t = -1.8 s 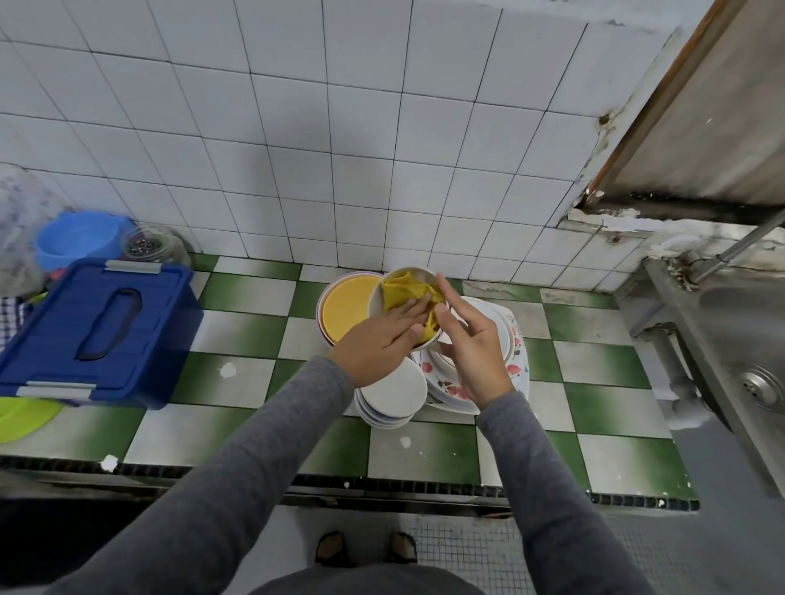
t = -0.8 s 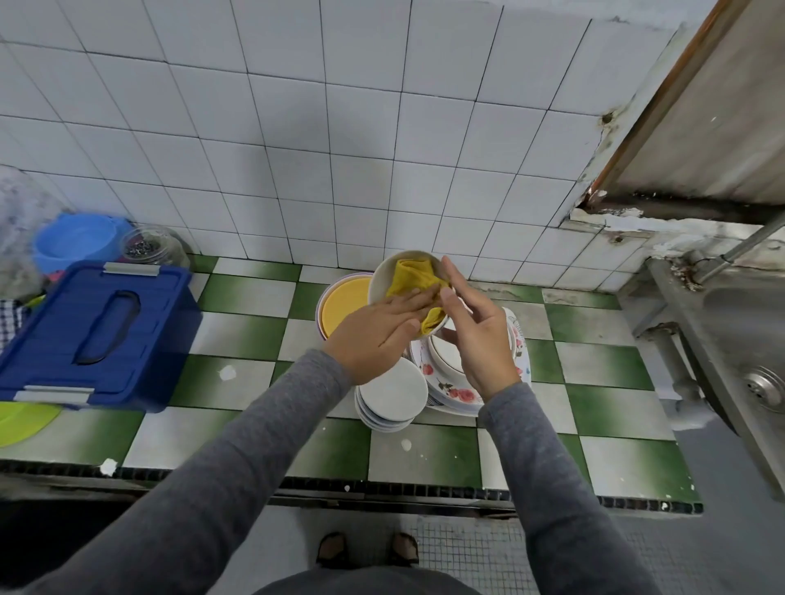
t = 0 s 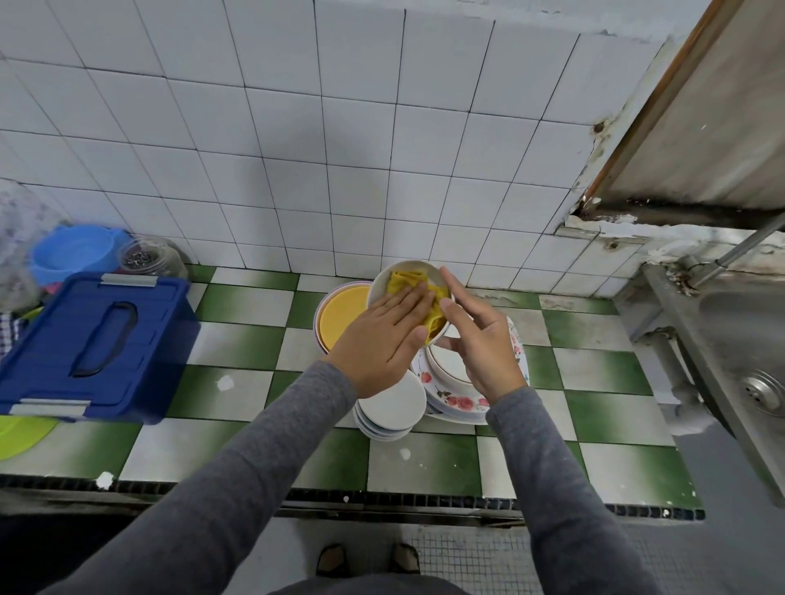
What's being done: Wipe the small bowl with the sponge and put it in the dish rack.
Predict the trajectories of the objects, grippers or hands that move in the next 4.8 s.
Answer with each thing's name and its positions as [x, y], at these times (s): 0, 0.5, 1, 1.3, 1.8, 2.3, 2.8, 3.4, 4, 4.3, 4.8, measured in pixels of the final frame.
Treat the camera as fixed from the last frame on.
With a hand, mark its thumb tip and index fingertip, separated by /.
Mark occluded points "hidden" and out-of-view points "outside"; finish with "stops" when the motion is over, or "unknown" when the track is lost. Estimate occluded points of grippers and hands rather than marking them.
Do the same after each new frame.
yellow sponge cloth: [418, 298] [426, 309] [421, 313] [422, 310] [389, 253] [396, 266] [400, 280] [404, 310] [408, 269] [382, 271] [338, 270]
left hand: [425, 326]/[431, 289] [428, 345]/[435, 303] [413, 342]/[415, 325] [413, 341]/[420, 317] [361, 260]/[369, 233] [416, 309]/[409, 264] [413, 319]/[417, 281] [420, 347]/[423, 319] [391, 270]/[410, 262] [368, 276]/[381, 262] [315, 257]/[299, 241]
right hand: [441, 300]/[440, 268] [449, 289]/[447, 260] [445, 291]/[440, 265] [446, 289]/[441, 263] [441, 288]/[438, 265] [440, 291]/[437, 267] [435, 287]/[432, 260] [443, 292]/[436, 270] [451, 280]/[426, 273] [444, 281]/[430, 270] [455, 289]/[448, 270]

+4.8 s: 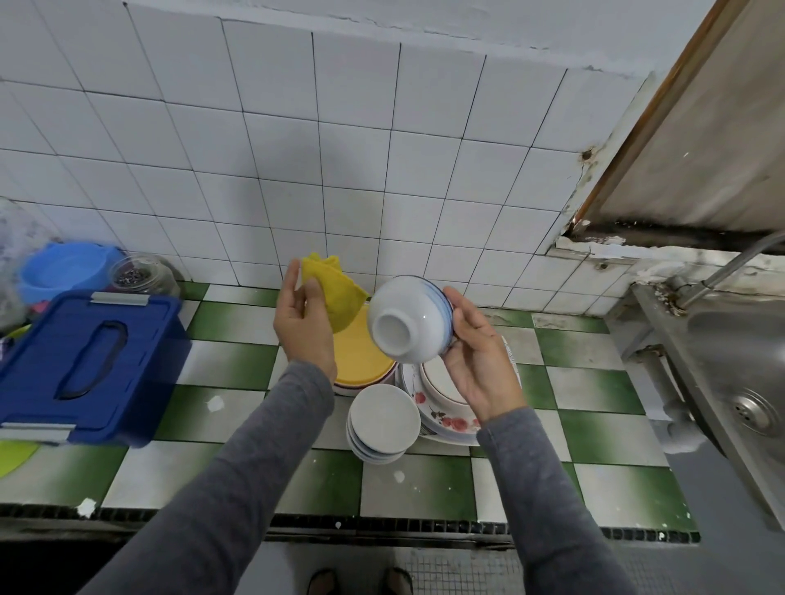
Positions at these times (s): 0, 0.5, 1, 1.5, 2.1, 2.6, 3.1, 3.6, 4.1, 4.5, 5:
yellow sponge cloth: [332, 292] [378, 266] [389, 255] [380, 252] [381, 252] [392, 248] [362, 221] [378, 230] [395, 232] [397, 249] [361, 234]
small white bowl with blue rim: [410, 319] [404, 306] [403, 307] [404, 302] [401, 278] [404, 297] [396, 265] [414, 236] [400, 277] [405, 295] [412, 252]
left hand: [310, 280]/[294, 263] [393, 268]/[395, 259] [388, 255]/[394, 239] [389, 249]/[394, 233] [378, 257]/[373, 212] [382, 247]/[394, 211] [342, 223]/[358, 194] [363, 235]/[354, 192] [375, 229]/[387, 190] [389, 246]/[399, 210] [344, 238]/[353, 203]
right hand: [449, 312]/[442, 293] [420, 288]/[414, 265] [418, 278]/[415, 251] [418, 271]/[411, 246] [419, 262]/[414, 236] [420, 258]/[408, 235] [450, 253]/[437, 234] [444, 243]/[444, 221] [421, 251]/[415, 219] [424, 258]/[407, 235] [465, 252]/[461, 228]

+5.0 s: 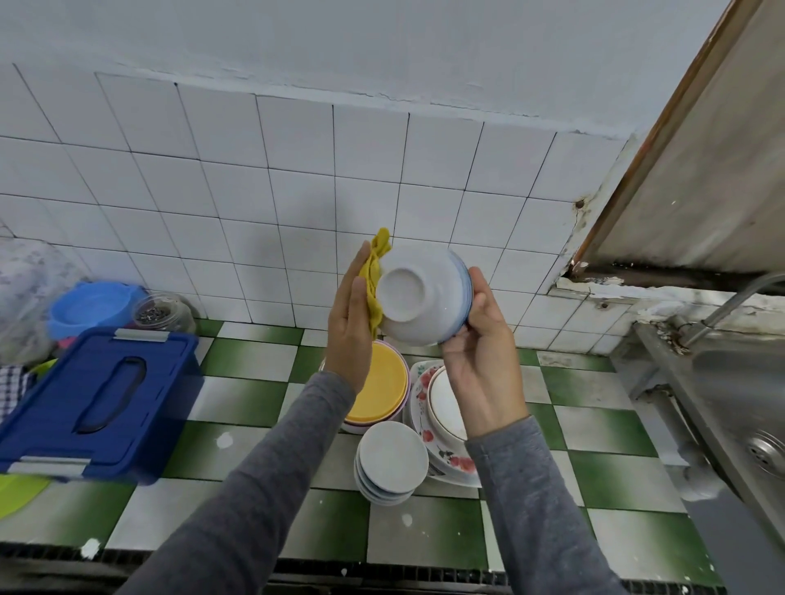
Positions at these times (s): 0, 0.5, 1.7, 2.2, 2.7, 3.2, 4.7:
yellow sponge cloth: [374, 277] [389, 285] [470, 364] outside outside outside outside
small white bowl with blue rim: [421, 293] [432, 303] [535, 395] outside outside outside outside
left hand: [358, 281]/[367, 249] [378, 281]/[373, 251] [471, 351]/[481, 333] outside outside outside outside
right hand: [469, 293]/[465, 272] [465, 300]/[474, 269] [498, 414]/[571, 369] outside outside outside outside

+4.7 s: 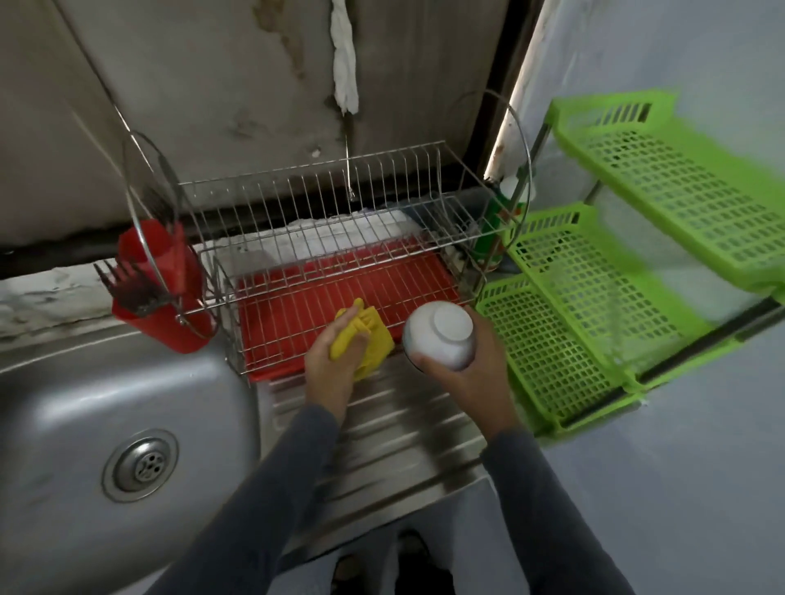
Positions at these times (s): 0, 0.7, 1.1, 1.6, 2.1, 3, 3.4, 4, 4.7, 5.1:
yellow sponge cloth: [365, 339] [367, 313] [365, 321] [296, 385] outside outside hidden hidden outside outside
small white bowl with blue rim: [440, 336] [417, 283] [420, 282] [426, 285] [426, 285] hidden hidden hidden hidden hidden
left hand: [364, 330]/[356, 303] [363, 309]/[349, 287] [363, 316]/[347, 294] [293, 379]/[270, 360] outside unknown
right hand: [416, 357]/[456, 312] [400, 300]/[430, 265] [407, 297]/[439, 257] [344, 337]/[343, 313] [93, 588]/[102, 557] outside outside outside outside outside

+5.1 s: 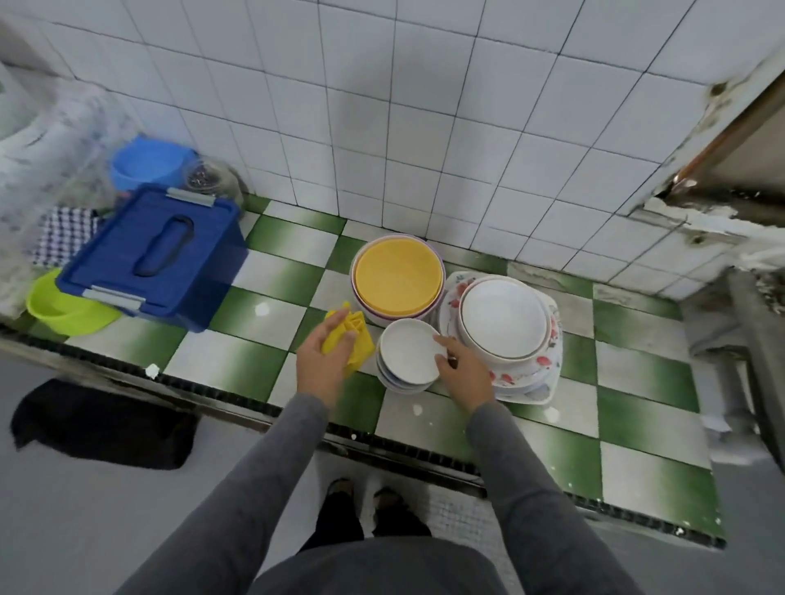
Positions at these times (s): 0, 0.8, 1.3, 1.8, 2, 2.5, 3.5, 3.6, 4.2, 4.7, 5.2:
yellow sponge cloth: [351, 336] [356, 329] [367, 320] [360, 312] [364, 312] [377, 327] [366, 315] [365, 314] [364, 309] [373, 303] [458, 274]
small white bowl with blue rim: [412, 351] [420, 348] [416, 334] [409, 327] [413, 328] [449, 343] [443, 335] [442, 335] [440, 322] [442, 320] [471, 289]
left hand: [353, 332]/[346, 308] [360, 322]/[357, 298] [387, 314]/[377, 290] [377, 310]/[371, 282] [383, 310]/[377, 282] [384, 317]/[380, 291] [372, 304]/[368, 279] [370, 303]/[367, 278] [367, 297]/[363, 274] [374, 288]/[369, 264] [461, 298]/[443, 247]
right hand: [439, 356]/[437, 337] [458, 353]/[444, 334] [457, 335]/[445, 313] [434, 331]/[435, 309] [428, 344]/[437, 312] [460, 352]/[465, 322] [439, 342]/[445, 302] [438, 342]/[442, 303] [424, 349]/[422, 307] [461, 309]/[463, 283] [485, 277]/[478, 252]

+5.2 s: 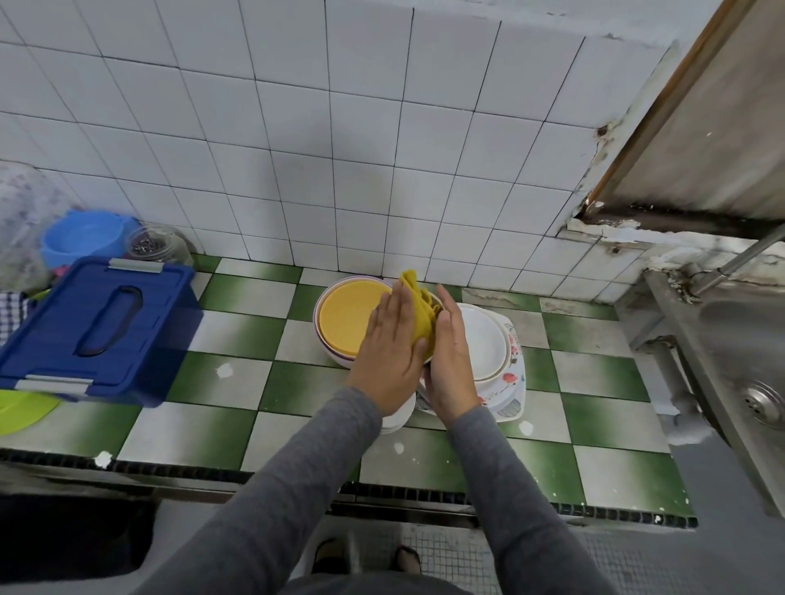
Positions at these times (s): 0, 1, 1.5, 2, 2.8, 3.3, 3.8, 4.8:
yellow sponge cloth: [420, 309] [418, 315] [423, 318] [417, 303] [411, 329] [364, 290] [354, 275] [409, 264]
small white bowl with blue rim: [433, 321] [404, 309] [408, 309] [401, 298] [404, 310] [410, 320] [417, 306] [418, 293]
left hand: [425, 331]/[402, 286] [419, 330]/[415, 289] [423, 336]/[440, 304] [413, 323]/[412, 276] [431, 341]/[438, 302] [376, 285]/[368, 258] [363, 279]/[336, 248] [394, 260]/[403, 228]
right hand: [444, 309]/[434, 286] [440, 291]/[425, 273] [446, 287]/[424, 273] [436, 277]/[415, 263] [439, 267]/[414, 267] [445, 293]/[434, 283] [452, 294]/[442, 266] [430, 272]/[417, 246]

